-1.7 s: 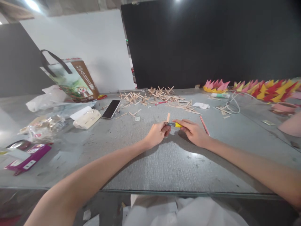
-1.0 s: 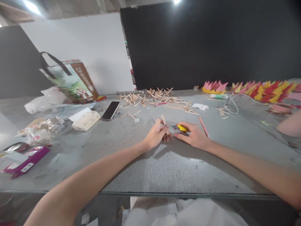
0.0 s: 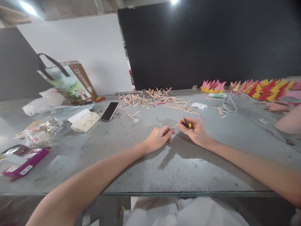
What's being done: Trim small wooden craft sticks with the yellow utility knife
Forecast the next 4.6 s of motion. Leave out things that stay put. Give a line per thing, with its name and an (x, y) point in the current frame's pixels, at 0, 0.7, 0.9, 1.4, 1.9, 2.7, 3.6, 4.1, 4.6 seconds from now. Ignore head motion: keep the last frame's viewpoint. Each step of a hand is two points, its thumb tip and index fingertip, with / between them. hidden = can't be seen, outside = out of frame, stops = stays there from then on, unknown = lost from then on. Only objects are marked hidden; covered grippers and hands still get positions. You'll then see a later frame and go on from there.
yellow and black utility knife: (188, 124) (177, 130) stops
small wooden craft stick: (174, 127) (166, 119) stops
left hand: (173, 132)/(172, 136) (163, 126)/(163, 132) stops
right hand: (179, 125)/(181, 128) (179, 134)/(171, 124) (179, 134)/(172, 123) (179, 134)/(171, 123) (178, 133)/(170, 124) stops

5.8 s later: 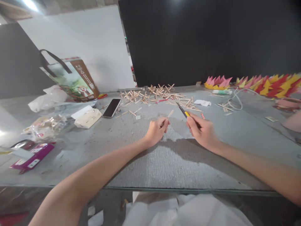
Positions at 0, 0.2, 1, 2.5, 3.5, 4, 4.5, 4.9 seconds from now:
yellow and black utility knife: (188, 116) (184, 123) (181, 123) (176, 128) (176, 127) (175, 128) (178, 130) (178, 130)
small wooden craft stick: (168, 117) (167, 118) (163, 119) (165, 123) stops
left hand: (167, 121)/(168, 127) (167, 119)/(170, 124) (167, 119)/(165, 121) (164, 125)/(165, 126) stops
right hand: (188, 121)/(182, 122) (186, 123)/(185, 130) (181, 125)/(181, 132) (180, 130)/(171, 125) (180, 130)/(171, 125) (180, 129)/(171, 125) (180, 134)/(170, 124) (179, 134)/(170, 122)

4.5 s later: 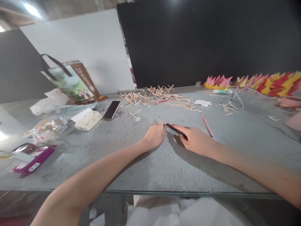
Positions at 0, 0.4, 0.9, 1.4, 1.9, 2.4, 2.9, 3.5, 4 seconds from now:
small wooden craft stick: (165, 125) (164, 123) (165, 116) (166, 116) (166, 116) (167, 116) stops
left hand: (165, 127)/(165, 128) (164, 125)/(164, 126) (162, 120)/(161, 121) (163, 120)/(162, 121) (163, 120)/(162, 121) (163, 121)/(162, 123) (165, 122)/(164, 124) stops
right hand: (180, 135)/(170, 125) (180, 135)/(170, 123) (177, 133)/(171, 120) (176, 134)/(169, 122) (176, 133)/(169, 122) (177, 131)/(170, 124) stops

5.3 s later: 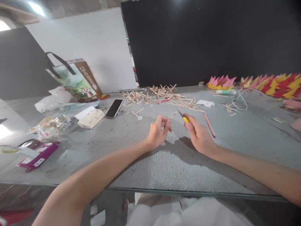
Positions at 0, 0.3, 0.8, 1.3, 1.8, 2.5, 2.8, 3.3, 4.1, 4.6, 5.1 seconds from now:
yellow and black utility knife: (186, 119) (189, 115) (188, 123) (186, 124) (186, 124) (186, 124) (185, 125) stops
small wooden craft stick: (170, 119) (171, 119) (174, 125) (173, 126) (173, 125) (172, 127) (172, 128) (175, 130) (184, 136) stops
left hand: (170, 121)/(167, 123) (170, 121)/(168, 123) (176, 124)/(173, 127) (177, 126)/(174, 128) (176, 126)/(172, 128) (177, 127)/(175, 129) (177, 127)/(175, 129) (171, 123)/(169, 131) (176, 129)/(171, 135) stops
right hand: (187, 124)/(181, 116) (190, 119)/(185, 114) (181, 126)/(184, 130) (180, 127)/(183, 131) (180, 127)/(182, 131) (180, 127)/(182, 131) (180, 127)/(183, 131) (179, 131)/(181, 135) (180, 132)/(181, 135) (179, 135)/(177, 137) (179, 136)/(179, 137)

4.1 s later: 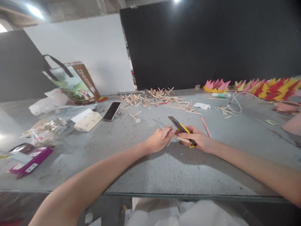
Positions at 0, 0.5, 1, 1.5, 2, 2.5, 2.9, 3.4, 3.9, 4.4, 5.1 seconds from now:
small wooden craft stick: (182, 139) (182, 141) (182, 141) (182, 140) (182, 140) (181, 137) (179, 138) (179, 139) (176, 132) stops
left hand: (174, 131)/(169, 138) (175, 133)/(170, 139) (174, 132)/(170, 139) (174, 132)/(169, 138) (173, 131)/(169, 137) (172, 130)/(168, 135) (171, 131)/(168, 135) (172, 131)/(168, 135) (180, 137)/(175, 133) (179, 139)/(178, 130) (181, 137)/(177, 128)

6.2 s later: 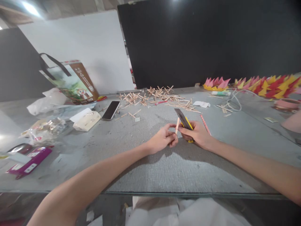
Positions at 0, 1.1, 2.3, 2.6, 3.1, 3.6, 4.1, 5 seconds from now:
yellow and black utility knife: (185, 123) (184, 123) (184, 124) (184, 123) (180, 123) (180, 125) stops
small wooden craft stick: (177, 127) (177, 127) (171, 123) (170, 123) (176, 122) (169, 119) (170, 120) (171, 120)
left hand: (180, 135)/(180, 130) (177, 136)/(177, 130) (174, 130)/(171, 121) (172, 125)/(171, 124) (177, 132)/(174, 136) (174, 125)/(171, 128) (171, 126)/(172, 128) (172, 125)/(170, 130)
right hand: (179, 129)/(180, 131) (177, 129)/(182, 132) (177, 131)/(179, 134) (178, 127)/(179, 130) (180, 126)/(176, 128) (182, 128)/(175, 120) stops

